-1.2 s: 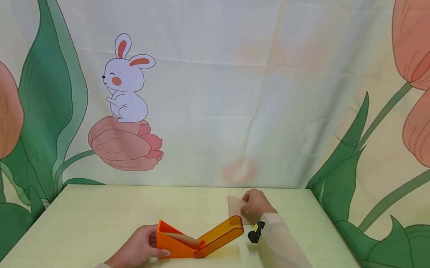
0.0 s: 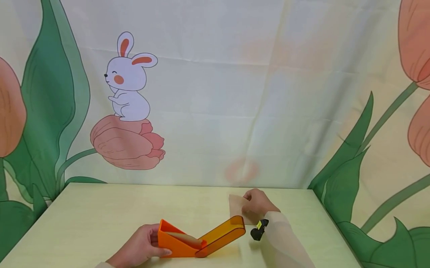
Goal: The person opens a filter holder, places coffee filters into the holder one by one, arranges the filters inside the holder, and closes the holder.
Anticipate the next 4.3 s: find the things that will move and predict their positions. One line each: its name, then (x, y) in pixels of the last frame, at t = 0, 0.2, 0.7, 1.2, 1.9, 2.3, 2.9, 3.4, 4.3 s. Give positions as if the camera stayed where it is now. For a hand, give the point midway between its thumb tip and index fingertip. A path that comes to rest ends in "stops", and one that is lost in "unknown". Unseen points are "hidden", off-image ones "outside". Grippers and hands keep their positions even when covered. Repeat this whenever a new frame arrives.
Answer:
brown paper coffee filter: (241, 207) (243, 206) (244, 202) (242, 198) (227, 198) (215, 200) (203, 208) (194, 217) (186, 228)
right hand: (236, 199) (237, 196) (240, 190) (238, 187) (224, 188) (214, 191) (201, 195) (192, 203) (185, 213)

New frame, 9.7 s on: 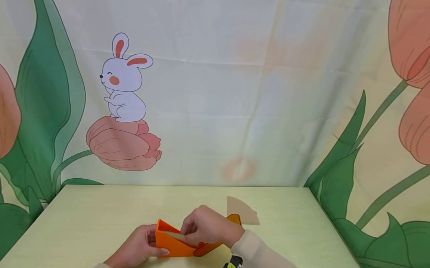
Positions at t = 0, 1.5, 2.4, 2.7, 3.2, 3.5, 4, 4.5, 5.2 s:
brown paper coffee filter: (241, 211) (241, 211) (238, 208) (237, 208) (236, 207) (236, 206) (236, 206) (239, 206) (233, 201)
right hand: (181, 227) (223, 189) (232, 199) (231, 201) (231, 200) (231, 199) (230, 198) (232, 198) (229, 191)

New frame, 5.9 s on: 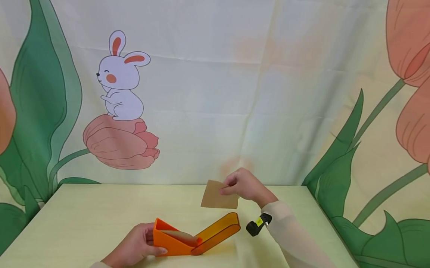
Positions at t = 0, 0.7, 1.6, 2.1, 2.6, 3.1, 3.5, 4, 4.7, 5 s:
brown paper coffee filter: (219, 195) (198, 200) (184, 218) (179, 223) (178, 228) (176, 231) (175, 233) stops
right hand: (216, 187) (198, 191) (183, 207) (179, 213) (177, 218) (176, 223) (176, 225) (175, 228) (173, 232) (172, 231)

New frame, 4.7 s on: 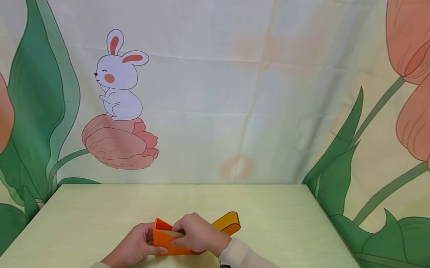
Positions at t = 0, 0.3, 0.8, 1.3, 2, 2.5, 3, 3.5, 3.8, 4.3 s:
right hand: (172, 231) (172, 231) (175, 229) (185, 219) (213, 213) (227, 213) (222, 210) (208, 205) (199, 205) (180, 206)

